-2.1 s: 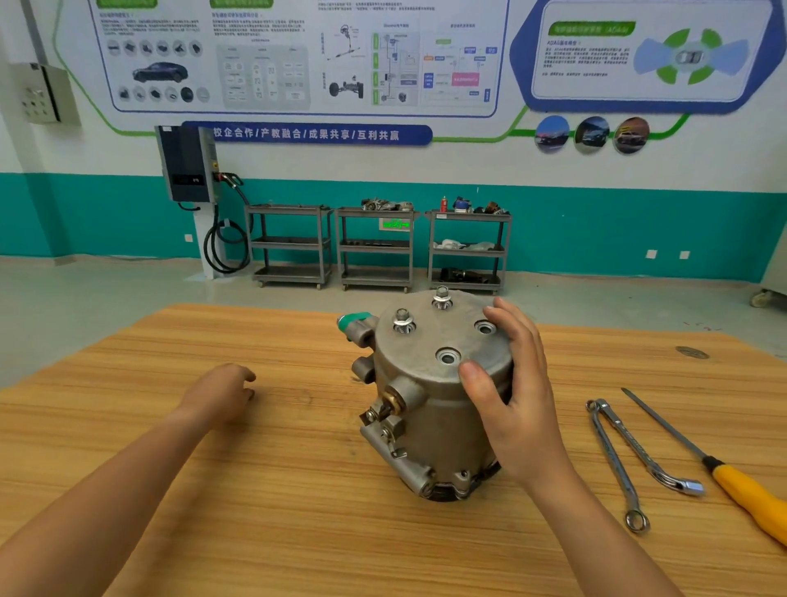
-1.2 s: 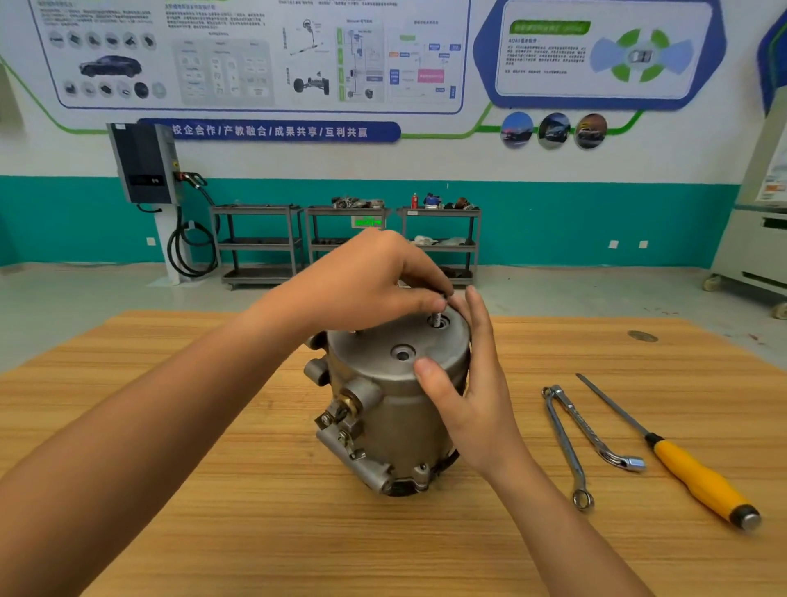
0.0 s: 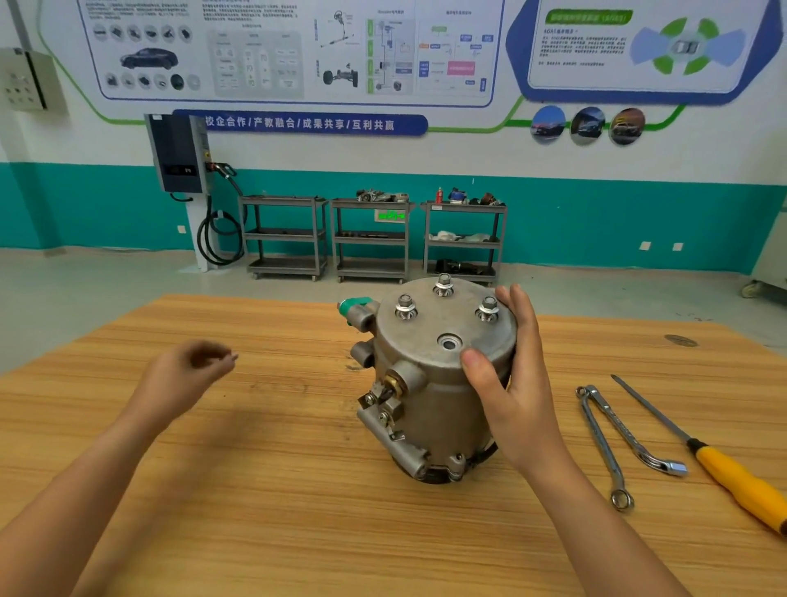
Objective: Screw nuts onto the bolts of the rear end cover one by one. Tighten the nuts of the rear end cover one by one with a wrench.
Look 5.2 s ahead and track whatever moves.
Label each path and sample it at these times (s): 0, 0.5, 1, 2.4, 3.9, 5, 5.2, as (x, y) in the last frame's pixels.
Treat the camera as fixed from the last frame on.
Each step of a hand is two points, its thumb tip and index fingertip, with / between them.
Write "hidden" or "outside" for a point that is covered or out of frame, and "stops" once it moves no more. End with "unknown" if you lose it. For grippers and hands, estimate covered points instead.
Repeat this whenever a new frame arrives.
gray metal compressor: (437, 379) (442, 388) (444, 393) (477, 347) (468, 339) (458, 346) (458, 346)
silver double ring wrench: (603, 447) (603, 447) (603, 447) (598, 441) (611, 283) (663, 307) (693, 289)
silver bolt with nut: (229, 358) (457, 329) (504, 289) stops
left hand: (237, 361)/(235, 353) (455, 316)/(474, 300) (472, 358)/(500, 290) (446, 308)/(405, 237) (478, 350)/(480, 329) (493, 291)/(509, 323) (387, 234)/(406, 230)
right hand: (464, 354)/(505, 282) (461, 349)/(506, 277) (467, 346)/(528, 280) (585, 428)/(594, 440) (560, 270)/(529, 223) (603, 296)/(557, 276) (639, 261)/(632, 245)

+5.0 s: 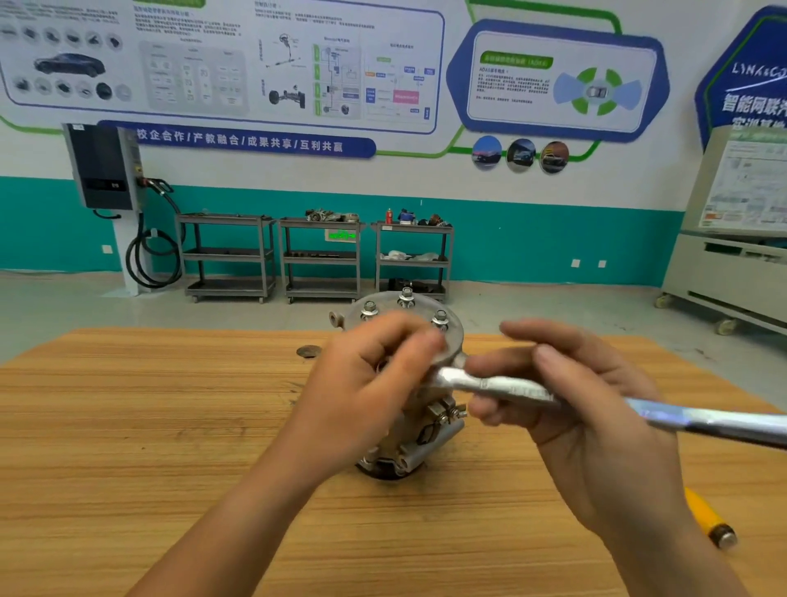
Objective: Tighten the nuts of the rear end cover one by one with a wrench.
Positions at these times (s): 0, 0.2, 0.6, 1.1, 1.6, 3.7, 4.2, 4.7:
silver double ring wrench: (603, 406) (621, 330) (580, 339) (568, 309) (539, 298) (328, 315) (384, 254) (459, 268)
silver bolt with nut: (440, 320) (440, 320) (450, 315) (454, 307) (443, 315) (438, 309) (440, 316) (440, 320)
left hand: (433, 332)/(450, 365) (327, 265)/(347, 260) (350, 308)/(365, 302) (357, 323)/(374, 300) (342, 304)/(379, 291) unknown
right hand: (540, 342)/(495, 319) (571, 293)/(565, 278) (537, 311)/(534, 304) (531, 298)/(531, 291) (514, 291)/(519, 288) (245, 319)/(212, 292) (323, 210)/(319, 206) (468, 232)/(478, 217)

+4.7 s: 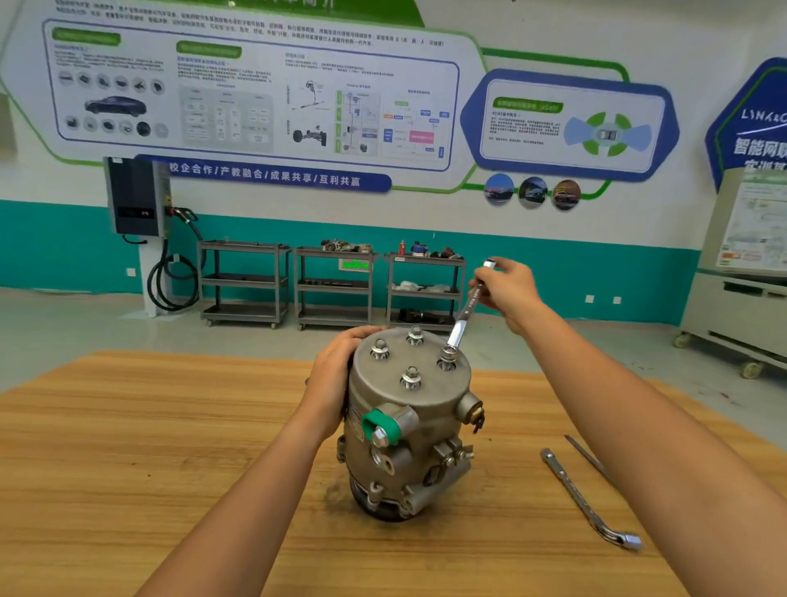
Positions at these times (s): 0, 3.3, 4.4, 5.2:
gray metal compressor: (403, 421) (423, 430) (436, 402) (432, 423)
silver double ring wrench: (469, 308) (358, 272) (410, 420) (592, 385)
silver bolt with nut: (449, 358) hidden (471, 374) (471, 368)
left hand: (362, 339)/(383, 330) (386, 387)/(395, 366) (378, 403)/(386, 377) (384, 396)/(396, 377)
right hand: (477, 273)/(487, 258) (335, 262)/(323, 253) (300, 504)/(267, 458) (604, 363)/(593, 340)

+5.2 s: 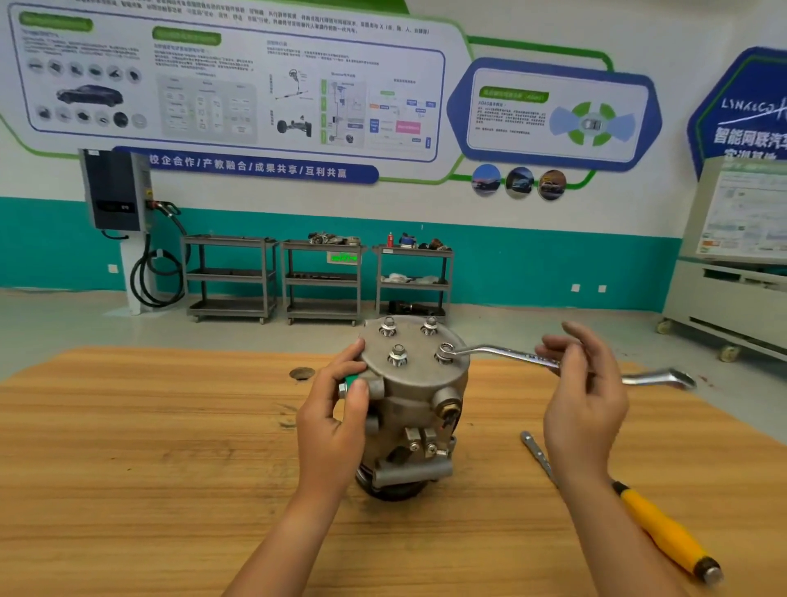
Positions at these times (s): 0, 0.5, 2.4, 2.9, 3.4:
gray metal compressor: (406, 406) (387, 396) (389, 406) (405, 392) (401, 412)
silver double ring wrench: (559, 366) (354, 408) (445, 298) (397, 412) (324, 266)
silver bolt with nut: (445, 352) (415, 349) (425, 348) (431, 360) hidden
left hand: (359, 381)/(371, 362) (362, 386)/(343, 372) (337, 378)/(344, 365) (354, 373)/(361, 363) (358, 380)/(367, 360)
right hand: (572, 344)/(560, 322) (346, 472)/(345, 423) (449, 258)/(446, 254) (334, 524)/(313, 451) (286, 264)/(276, 256)

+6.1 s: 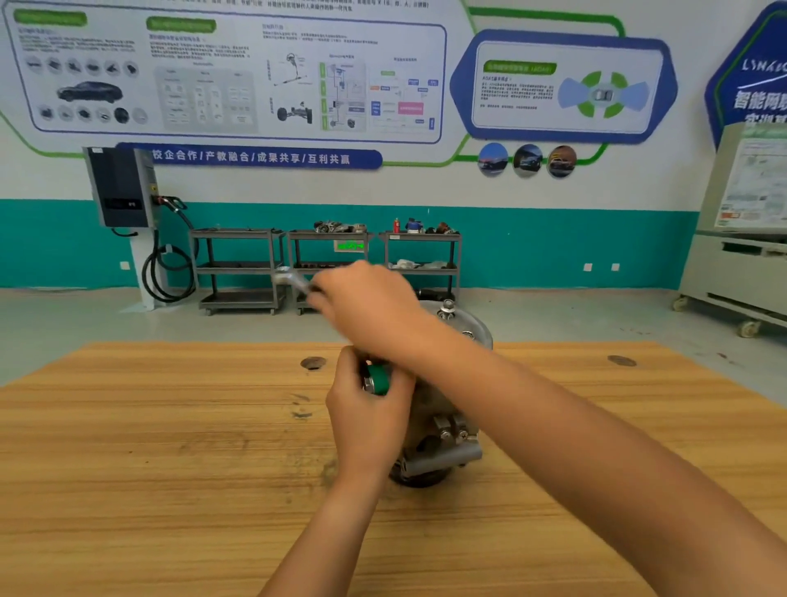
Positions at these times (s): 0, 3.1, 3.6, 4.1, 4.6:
gray metal compressor: (433, 406) (412, 392) (426, 384) (419, 393) (417, 390)
silver double ring wrench: (338, 303) (538, 380) (552, 341) (569, 298) (541, 295)
silver bolt with nut: (448, 309) (448, 309) (448, 309) (448, 309) (431, 307)
left hand: (394, 356)/(393, 355) (354, 344)/(353, 346) (407, 351)/(382, 352) (396, 364)/(380, 364) (376, 358)/(367, 359)
right hand: (304, 280)/(316, 288) (661, 374)/(609, 408) unknown

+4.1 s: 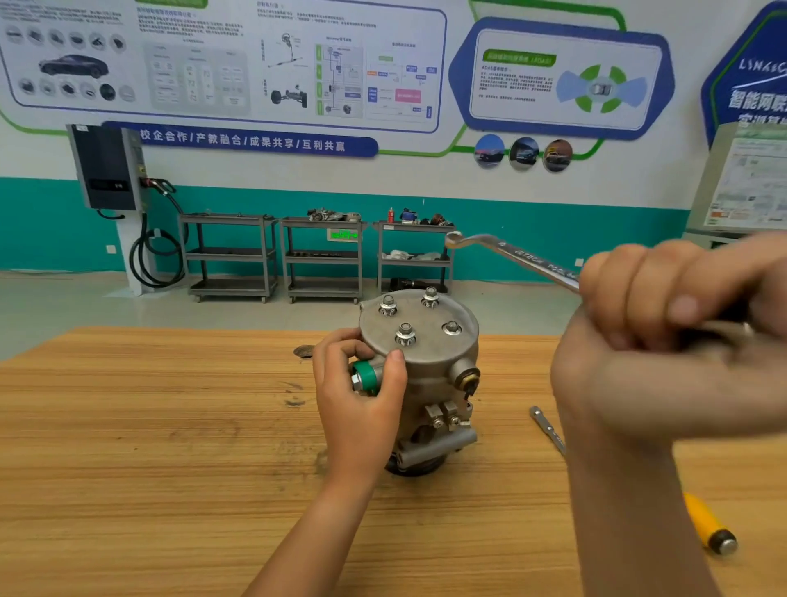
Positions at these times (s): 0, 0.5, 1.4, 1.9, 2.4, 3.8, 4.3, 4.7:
gray metal compressor: (418, 382) (415, 379) (416, 380) (420, 383) (424, 386) (416, 392) (444, 379) (450, 382)
silver double ring wrench: (584, 286) (546, 285) (533, 328) (353, 315) (354, 256) (324, 293) (438, 252) (528, 264)
silver bolt with nut: (430, 295) (431, 295) (433, 296) (436, 296) hidden (422, 289) (476, 303) (471, 299)
left hand: (395, 352)/(379, 352) (374, 347)/(365, 347) (376, 347)/(367, 348) unknown
right hand: (669, 252)/(663, 319) (639, 249)/(627, 281) (592, 318)/(596, 356) (229, 333)/(219, 309) (335, 245)/(325, 239) (291, 283)/(302, 293) (414, 244)/(409, 250) (524, 252)/(529, 250)

